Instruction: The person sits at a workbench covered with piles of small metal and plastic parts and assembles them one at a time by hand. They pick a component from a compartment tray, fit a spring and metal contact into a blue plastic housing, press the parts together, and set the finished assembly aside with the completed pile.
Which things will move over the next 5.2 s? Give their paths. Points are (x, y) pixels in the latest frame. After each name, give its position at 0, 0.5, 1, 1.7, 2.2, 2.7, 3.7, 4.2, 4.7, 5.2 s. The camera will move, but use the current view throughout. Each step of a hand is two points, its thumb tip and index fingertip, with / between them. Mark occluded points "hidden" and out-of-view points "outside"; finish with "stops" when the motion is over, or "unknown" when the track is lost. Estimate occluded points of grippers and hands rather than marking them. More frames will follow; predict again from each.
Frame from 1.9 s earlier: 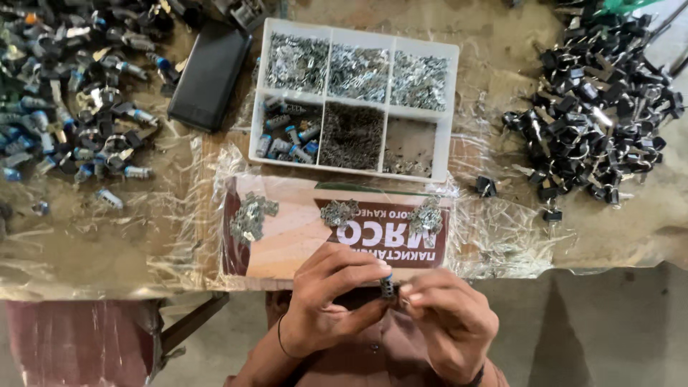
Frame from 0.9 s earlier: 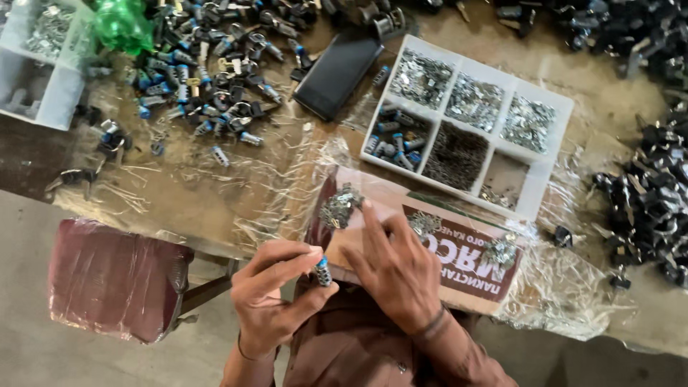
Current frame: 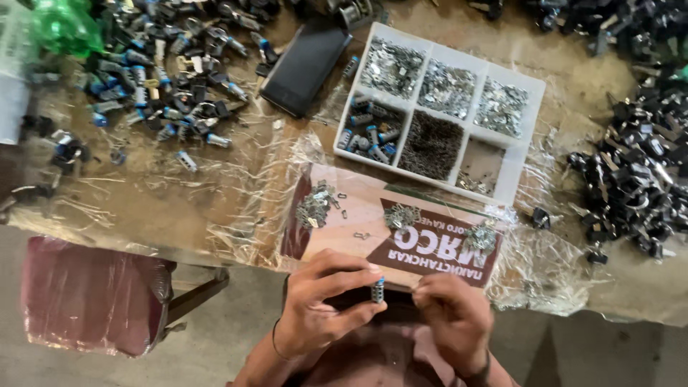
metal lock cylinder with blue cap: (377, 290) (403, 304) (408, 300) (427, 304) (427, 306) (433, 311) (432, 304) (420, 299) (429, 307) (423, 310)
left hand: (379, 306)/(375, 274) (397, 320)/(402, 286) (397, 308)/(413, 284) (415, 316)/(428, 286) (422, 324)/(431, 287) (426, 328)/(434, 293) (421, 319)/(436, 289) (416, 318)/(422, 284) (422, 326)/(430, 290) (418, 332)/(424, 291)
right hand: (417, 292)/(417, 283) (416, 302)/(426, 300) (410, 299)/(428, 287) (427, 307)/(445, 299) (436, 308)/(457, 308) (439, 315)/(459, 314) (442, 305)/(465, 308) (444, 296)/(474, 275) (440, 319)/(446, 313) (449, 315)/(453, 305)

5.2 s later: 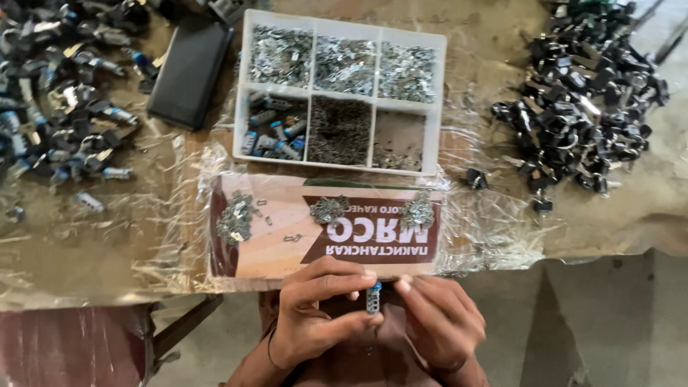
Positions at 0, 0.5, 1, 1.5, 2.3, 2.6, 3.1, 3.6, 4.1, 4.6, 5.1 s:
metal lock cylinder with blue cap: (373, 298) (377, 303) (378, 302) (368, 300) (309, 281) (329, 287) (357, 298) (363, 298) (278, 286) (337, 297) (351, 297)
left hand: (373, 320)/(370, 280) (376, 316)/(373, 287) (375, 317)/(374, 288) (368, 318)/(363, 284) (318, 297)/(300, 266) (337, 305)/(323, 273) (357, 312)/(350, 280) (363, 311)/(360, 284) (288, 302)/(268, 273) (341, 312)/(329, 280) (353, 313)/(343, 280)
right hand: (407, 294)/(407, 284) (388, 300)/(397, 300) (391, 300)/(393, 282) (385, 297)/(383, 282) (344, 272)/(354, 231) (378, 288)/(376, 269) (375, 312)/(379, 303) (379, 308)/(380, 291) (306, 285)/(311, 240) (383, 294)/(384, 287) (366, 307)/(372, 300)

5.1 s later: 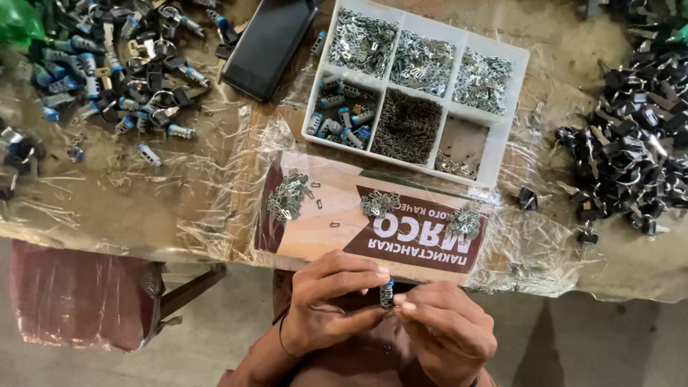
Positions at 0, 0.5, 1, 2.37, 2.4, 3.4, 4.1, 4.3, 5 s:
metal lock cylinder with blue cap: (386, 293) (393, 298) (381, 300) (386, 296) (386, 296) (355, 282) (368, 274) (373, 279) (362, 279)
left hand: (383, 309)/(382, 275) (391, 309)/(392, 283) (381, 314)/(375, 286) (383, 313)/(382, 279) (383, 313)/(382, 279) (362, 297)/(348, 268) (374, 290)/(360, 255) (376, 291)/(363, 258) (371, 297)/(355, 265)
right hand: (396, 307)/(406, 300) (400, 304)/(408, 297) (391, 292)/(395, 275) (400, 298)/(426, 297) (401, 298)/(428, 299) (410, 120)/(417, 112) (411, 250)/(410, 249) (392, 285)/(389, 282) (397, 277)/(409, 267)

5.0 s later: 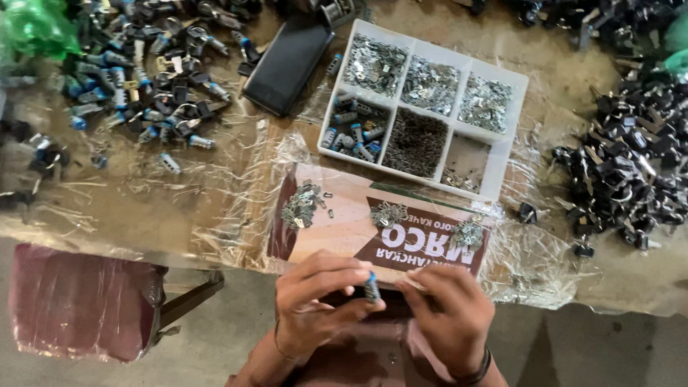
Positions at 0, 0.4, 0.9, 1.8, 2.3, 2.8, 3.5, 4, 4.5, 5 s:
metal lock cylinder with blue cap: (371, 287) (354, 281) (390, 298) (403, 311) (406, 308) (391, 281) (400, 293) (389, 296) (361, 275) (367, 290)
black-headed keys on a ring: (527, 213) (527, 213) (527, 213) (527, 213) (527, 213) (532, 218) (444, 297) (430, 298) (448, 285) (413, 294)
left hand: (379, 305)/(365, 273) (361, 297)/(347, 268) (393, 316)/(385, 282) (401, 327)/(402, 293) (400, 326)/(408, 293) (388, 291)/(394, 271) (399, 298)/(401, 281) (384, 298)/(388, 286) (354, 282)/(360, 269) (364, 289)/(363, 279)
right hand: (402, 287)/(414, 277) (391, 292)/(405, 259) (411, 310)/(414, 301) (415, 315)/(441, 322) (404, 309)/(411, 295) (513, 219)/(532, 208) (435, 302)/(439, 286) (416, 302)/(423, 289) (450, 290)/(455, 277) (403, 300)/(412, 287)

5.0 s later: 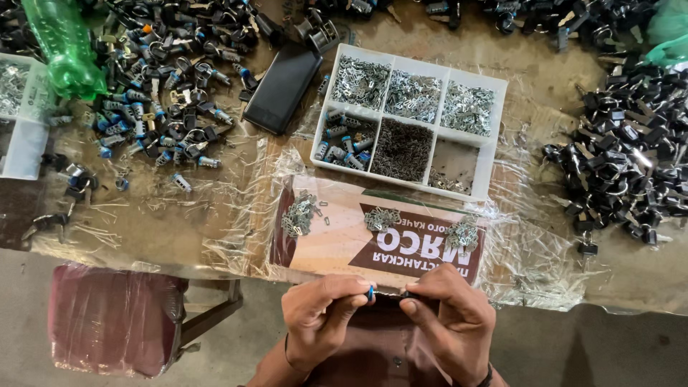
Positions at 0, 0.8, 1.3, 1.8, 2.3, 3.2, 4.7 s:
left hand: (363, 293)/(361, 283) (380, 307)/(372, 289) (321, 242)/(286, 213) (330, 212)/(295, 170) (342, 131)/(330, 116) (394, 186)/(385, 148) (407, 176)/(394, 144)
right hand: (404, 303)/(411, 289) (399, 305)/(398, 292) (494, 211)/(495, 169) (461, 258)/(451, 227) (408, 245)/(404, 224) (411, 185)/(412, 165) (419, 174)/(418, 158)

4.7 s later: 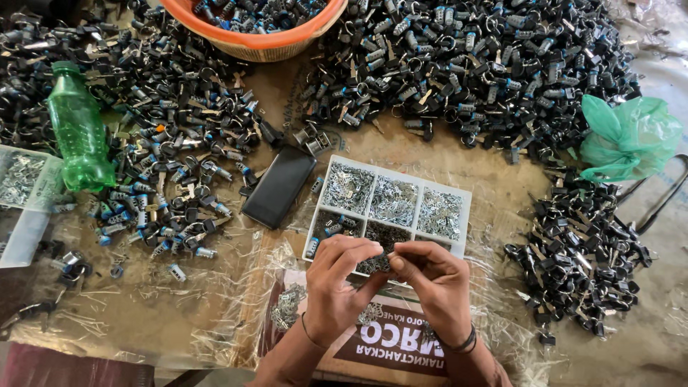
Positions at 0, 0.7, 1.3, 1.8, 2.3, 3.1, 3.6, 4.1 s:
left hand: (388, 273)/(377, 248) (389, 271)/(388, 253) (377, 263)/(372, 247) (381, 264)/(367, 243) (379, 263)/(367, 242) (382, 265)/(375, 246) (389, 270)/(377, 250) (383, 268)/(374, 247)
right hand: (398, 263)/(398, 247) (400, 268)/(402, 257) (389, 275)/(386, 264) (387, 243)/(391, 238) (397, 246)/(401, 242) (389, 262)/(390, 257) (392, 255)/(391, 255) (388, 251)/(394, 236)

